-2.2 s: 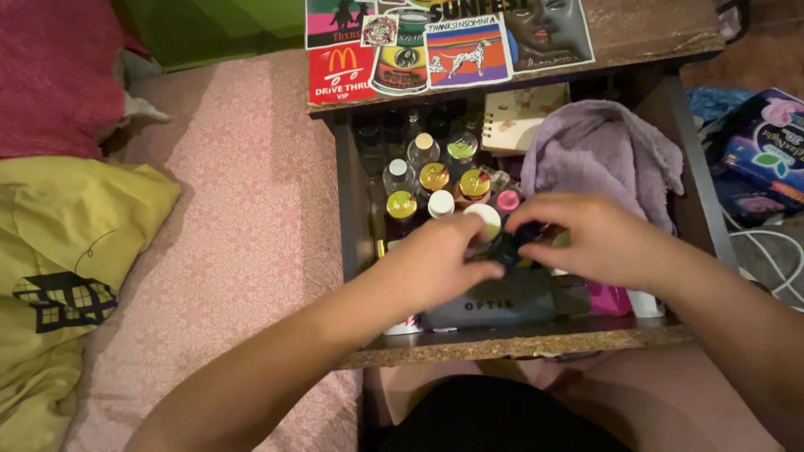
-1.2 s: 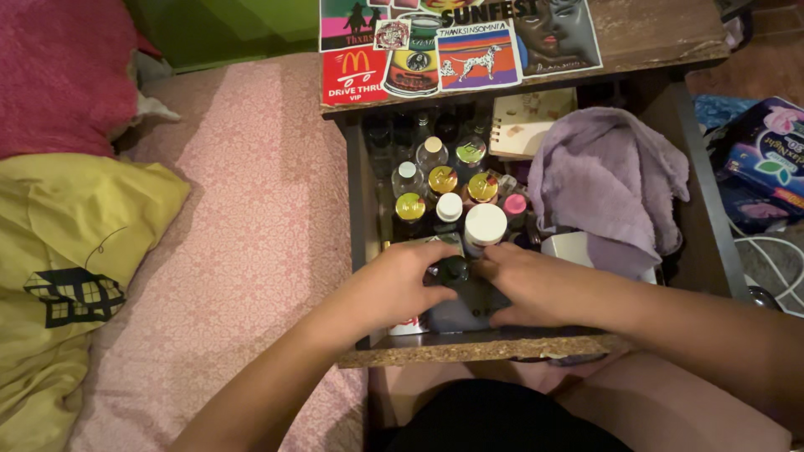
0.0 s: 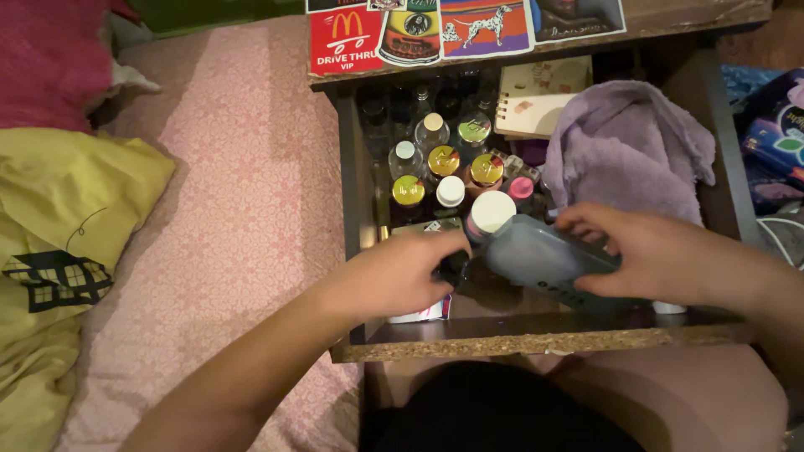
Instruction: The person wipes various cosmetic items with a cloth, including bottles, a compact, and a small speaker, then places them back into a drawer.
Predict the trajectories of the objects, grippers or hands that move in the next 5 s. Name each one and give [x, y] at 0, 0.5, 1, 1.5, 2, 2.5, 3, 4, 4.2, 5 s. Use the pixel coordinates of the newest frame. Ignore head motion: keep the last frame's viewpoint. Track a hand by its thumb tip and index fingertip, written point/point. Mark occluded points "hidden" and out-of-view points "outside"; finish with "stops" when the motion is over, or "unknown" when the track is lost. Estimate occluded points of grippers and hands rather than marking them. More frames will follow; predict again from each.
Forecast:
blue-grey OPTIK glasses case: [553, 264] [559, 262] [557, 263] [559, 264] [558, 264] [609, 225] [722, 192] [640, 101] [653, 87] [667, 79]
lilac cloth: [628, 153] [628, 153] [628, 153] [628, 153] [628, 153] [628, 153] [639, 140] [634, 236] [639, 223] [596, 239]
left hand: [449, 287]/[475, 254] [450, 286]/[468, 284] [413, 278]/[437, 268] [439, 286]/[450, 281] [426, 288]/[428, 286] [498, 270]/[502, 248] [599, 205]/[650, 184] [557, 301]/[567, 284] [553, 306]/[564, 289] [535, 291]/[520, 290]
right hand: [574, 288]/[555, 222] [579, 286]/[561, 225] [580, 286]/[558, 225] [576, 287]/[556, 225] [574, 287]/[554, 227] [627, 234]/[628, 174] [728, 199]/[772, 151] [594, 180]/[614, 101] [633, 153]/[631, 88] [634, 197]/[607, 178]

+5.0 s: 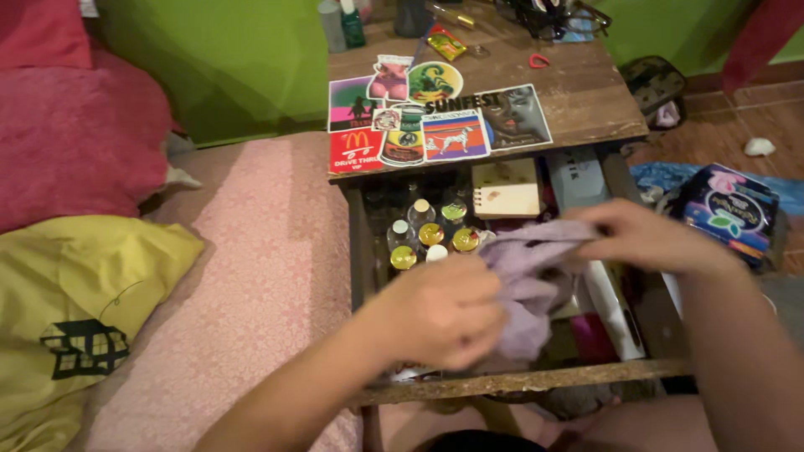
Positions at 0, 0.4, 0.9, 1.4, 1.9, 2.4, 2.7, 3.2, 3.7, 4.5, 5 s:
lilac cloth: [528, 282] [536, 256] [579, 206] [578, 179] [624, 185] [519, 213] [505, 226] [511, 219] [511, 216] [514, 238] [532, 217]
grey-capped cosmetic bottle: [333, 28] [333, 28] [333, 28] [339, 2] [372, 49] [477, 222] [473, 212] [467, 198] [472, 202] [478, 195] [484, 219]
left hand: [494, 327]/[481, 324] [476, 196]/[463, 192] [462, 160]/[464, 132] [355, 15]/outside [379, 76]/[370, 58] [494, 251]/[478, 179] [487, 231]/[467, 167] [472, 211]/[466, 179] [480, 222]/[478, 189] [470, 208]/[460, 184] [494, 241]/[492, 194]
right hand: [578, 260]/[557, 247] [567, 266]/[540, 256] [566, 196]/[544, 179] [597, 197]/[579, 177] [587, 199]/[577, 169] [520, 252]/[509, 225] [509, 258]/[495, 220] [515, 239]/[500, 212] [518, 239]/[505, 216] [532, 224]/[520, 197] [528, 225]/[515, 192]

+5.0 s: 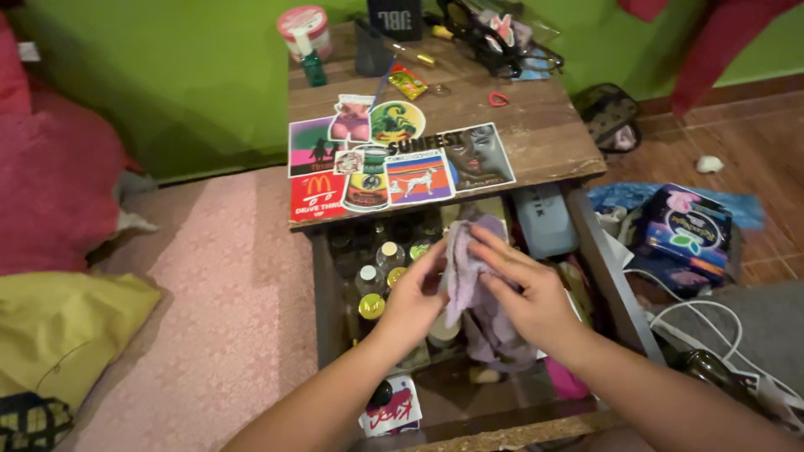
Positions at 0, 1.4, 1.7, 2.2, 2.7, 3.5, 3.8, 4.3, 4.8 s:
grey-capped cosmetic bottle: [445, 274] [451, 277] [456, 276] [443, 281] [446, 265] [420, 366] [412, 371] [400, 378] [387, 385]
left hand: [459, 292]/[455, 243] [460, 299]/[456, 251] [452, 284]/[468, 269] [455, 299]/[452, 261] [446, 280]/[444, 259] [421, 391]/[440, 349] [393, 407]/[418, 390] [415, 389]/[420, 373] [362, 101]/[365, 92]
right hand: [489, 280]/[474, 246] [508, 272]/[501, 243] [503, 278]/[497, 244] [488, 290]/[475, 260] [497, 287]/[489, 249] [489, 319]/[479, 263] [487, 318]/[475, 266] [494, 280]/[494, 257] [492, 291]/[491, 276]

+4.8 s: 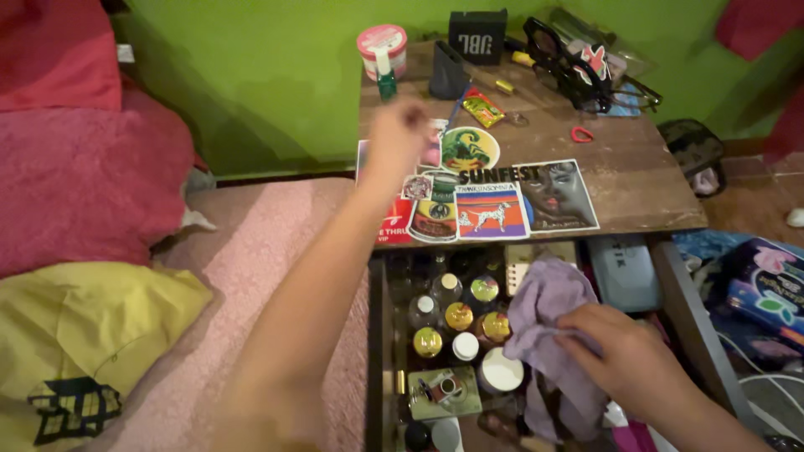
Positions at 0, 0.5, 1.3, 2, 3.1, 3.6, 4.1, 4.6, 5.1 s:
green bottle with white cap: [386, 78] [387, 75] [531, 265] [523, 261] [525, 256] [533, 257] [510, 252] [516, 262] [548, 297]
left hand: [427, 121]/[431, 112] [397, 91]/[384, 89] [520, 306]/[533, 280] [502, 273]/[516, 255] [527, 289]/[532, 252] [526, 297]/[530, 258] [518, 286]/[525, 242] [521, 296]/[531, 258] [534, 303]/[529, 239]
right hand: [561, 340]/[561, 323] [570, 345]/[568, 320] [550, 322]/[558, 267] [570, 318]/[550, 283] [573, 324]/[554, 278] [567, 328]/[550, 282] [557, 330]/[539, 283] [559, 326]/[547, 277] [581, 307]/[572, 269]

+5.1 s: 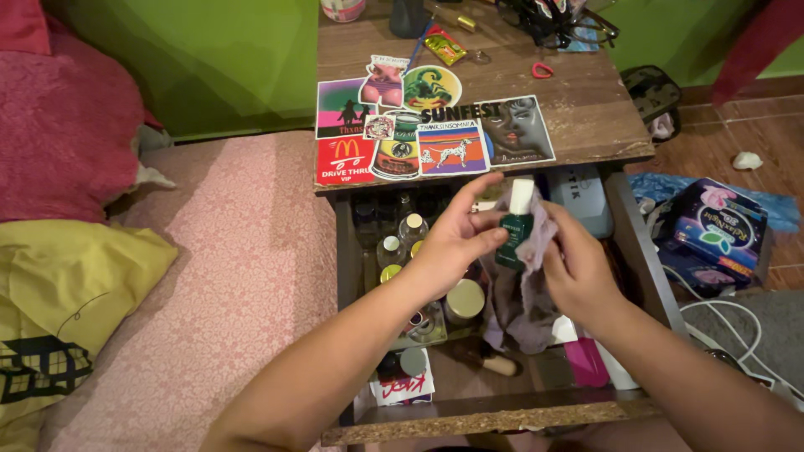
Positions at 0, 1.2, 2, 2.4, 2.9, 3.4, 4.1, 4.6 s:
lilac cloth: [524, 279] [523, 266] [517, 270] [525, 256] [530, 255] [524, 259] [576, 262] [531, 261]
green bottle with white cap: [515, 226] [482, 295] [451, 341] [438, 362] stops
round tub with pink lid: [343, 9] [343, 9] [343, 9] [343, 9] [343, 9] outside [554, 248] [507, 241]
left hand: [503, 237]/[499, 178] [476, 314]/[495, 259] [429, 382]/[443, 365] [484, 307]/[489, 296] [371, 11]/outside [369, 6]/outside [549, 273]/[523, 220] [507, 273]/[494, 177]
right hand: [546, 242]/[538, 206] [546, 260]/[532, 241] [524, 276]/[509, 260] [535, 276]/[523, 251] [549, 278]/[540, 251] [547, 275]/[537, 251] [596, 239]/[572, 213] [552, 263]/[527, 228]

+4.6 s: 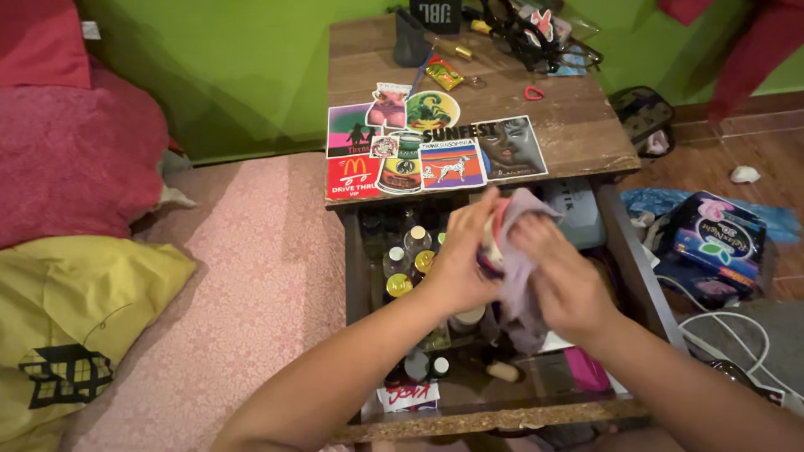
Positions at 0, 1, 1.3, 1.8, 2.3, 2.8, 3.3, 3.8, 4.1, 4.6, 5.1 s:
lilac cloth: [525, 266] [527, 270] [527, 268] [507, 255] [530, 286] [535, 293] [535, 306] [557, 239] [590, 223] [546, 222] [553, 226]
round tub with pink lid: [495, 241] [493, 261] [495, 255] [482, 216] [506, 208] [510, 212] [504, 231] [502, 320] [485, 278] [476, 313] [480, 306]
left hand: [505, 278]/[490, 189] [491, 232]/[512, 206] [491, 228]/[500, 200] [488, 228]/[480, 206] [507, 244]/[481, 213] [515, 263]/[511, 216] [527, 287]/[508, 223] [487, 369]/[533, 286] [472, 330]/[504, 239] [474, 372]/[490, 265] [471, 359]/[455, 278]
right hand: [545, 268]/[521, 235] [531, 293]/[529, 227] [533, 280]/[536, 232] [518, 271]/[509, 222] [556, 233]/[552, 206] [573, 222]/[554, 222] [559, 230]/[541, 225] [612, 203]/[605, 191] [676, 179]/[671, 150] [546, 274]/[557, 218] [499, 357]/[478, 275]

